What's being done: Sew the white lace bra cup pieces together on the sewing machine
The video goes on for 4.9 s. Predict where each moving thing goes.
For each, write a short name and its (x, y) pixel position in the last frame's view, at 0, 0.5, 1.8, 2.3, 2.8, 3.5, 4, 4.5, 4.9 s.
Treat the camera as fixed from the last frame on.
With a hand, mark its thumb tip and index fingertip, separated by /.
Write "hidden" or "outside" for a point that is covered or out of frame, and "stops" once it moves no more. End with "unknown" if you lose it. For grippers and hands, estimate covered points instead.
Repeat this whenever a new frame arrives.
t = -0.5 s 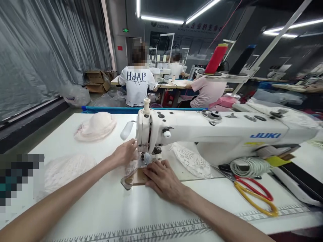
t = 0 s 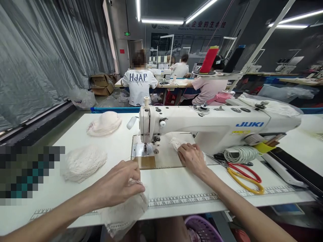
white lace bra cup piece: (125, 210) outside outside outside outside outside outside outside outside
white lace bra cup piece: (184, 145) (186, 176) (189, 208) outside outside outside outside outside outside
left hand: (144, 183)/(136, 190) (151, 216)/(140, 223) outside outside outside outside outside outside outside
right hand: (180, 150)/(180, 151) (210, 186)/(199, 175) (206, 212)/(199, 197) outside outside outside outside outside outside

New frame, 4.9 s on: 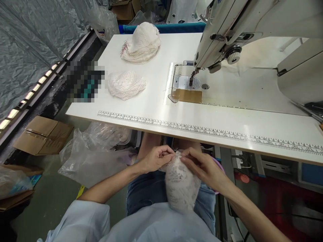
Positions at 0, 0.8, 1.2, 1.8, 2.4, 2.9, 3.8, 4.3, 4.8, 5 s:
white lace bra cup piece: (177, 169) (177, 167) (177, 166) (171, 165) (172, 164) (173, 165) (167, 164) (169, 167) stops
white lace bra cup piece: (182, 185) (179, 168) (179, 168) (172, 166) (173, 165) (174, 166) (168, 165) (170, 169) stops
left hand: (177, 155)/(174, 158) (177, 162)/(180, 159) (177, 164)/(180, 160) (173, 162)/(173, 158) (175, 168)/(172, 163) (172, 167)/(166, 165) (169, 167)/(165, 163) (169, 168)/(169, 166) (169, 169)/(165, 167) (168, 169)/(164, 167)
right hand: (183, 161)/(183, 164) (182, 159)/(182, 159) (180, 161)/(180, 161) (184, 163)/(182, 159) (177, 167)/(178, 167) (178, 169)/(180, 170) (175, 164)/(176, 167) (182, 167)/(181, 172) (179, 171)/(180, 173) (181, 167)/(180, 173)

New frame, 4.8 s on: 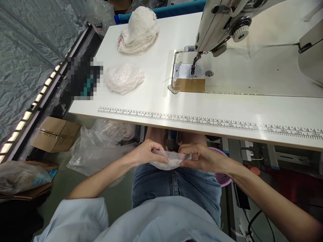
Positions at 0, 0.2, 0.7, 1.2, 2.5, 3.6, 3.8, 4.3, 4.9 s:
white lace bra cup piece: (168, 160) (170, 161) (172, 159) (175, 157) (177, 158) (179, 159) (176, 159) (176, 159) (174, 161)
white lace bra cup piece: (169, 161) (171, 162) (173, 160) (176, 158) (178, 160) (180, 160) (177, 160) (177, 160) (175, 162)
left hand: (171, 163)/(167, 160) (169, 162)/(166, 160) (173, 161)/(171, 157) (173, 158)/(171, 155) (178, 155)/(175, 154) (179, 158)/(175, 157) (176, 157)/(172, 157) (176, 158)/(172, 156) (172, 159)/(168, 158)
right hand: (180, 164)/(182, 166) (183, 160)/(182, 166) (183, 160)/(188, 165) (179, 160)/(182, 163) (180, 160)/(183, 163) (182, 153)/(187, 163) (183, 165)/(182, 164) (181, 165)/(183, 165) (184, 164)/(182, 169)

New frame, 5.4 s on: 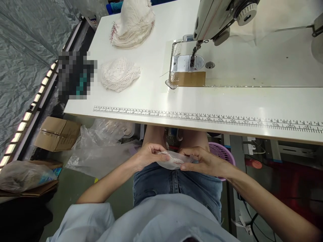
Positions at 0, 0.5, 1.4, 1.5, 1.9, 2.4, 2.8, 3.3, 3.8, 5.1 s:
white lace bra cup piece: (173, 160) (167, 164) (173, 160) (172, 158) (173, 158) (171, 163) stops
white lace bra cup piece: (174, 161) (168, 165) (174, 160) (173, 159) (174, 159) (172, 164) stops
left hand: (172, 158)/(169, 157) (176, 145)/(172, 148) (168, 153)/(173, 158) (171, 151)/(175, 154) (172, 153)/(171, 160) (169, 164)/(170, 165) (163, 165)/(165, 164) (160, 165)/(165, 162) (168, 168)/(168, 166) (165, 167)/(165, 166)
right hand: (180, 165)/(180, 167) (169, 159)/(171, 148) (177, 156)/(177, 159) (180, 153)/(179, 156) (179, 158)/(179, 160) (178, 164)/(176, 164) (182, 161)/(182, 163) (177, 163)/(176, 164) (174, 170)/(175, 168) (171, 168)/(173, 169)

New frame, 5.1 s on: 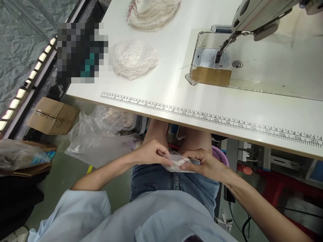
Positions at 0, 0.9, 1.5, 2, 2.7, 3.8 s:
white lace bra cup piece: (179, 164) (177, 162) (176, 164) (176, 162) (181, 164) (181, 158)
left hand: (174, 166)/(172, 164) (175, 164)/(172, 164) (176, 167)/(171, 167) (174, 166)/(170, 165) (181, 165)/(176, 163) (179, 163)/(175, 163)
right hand: (180, 168)/(180, 169) (183, 166)/(177, 161) (181, 165)/(180, 166) (180, 163)/(177, 164) (181, 161)/(180, 164) (183, 160)/(181, 161)

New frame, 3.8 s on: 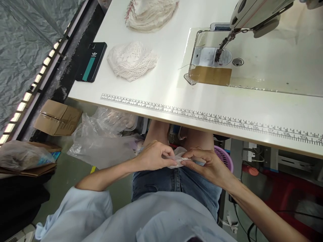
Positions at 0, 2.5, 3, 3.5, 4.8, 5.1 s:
white lace bra cup piece: (180, 158) hidden hidden (207, 180) (188, 160) (189, 163)
white lace bra cup piece: (181, 159) hidden hidden (209, 183) (189, 161) (190, 165)

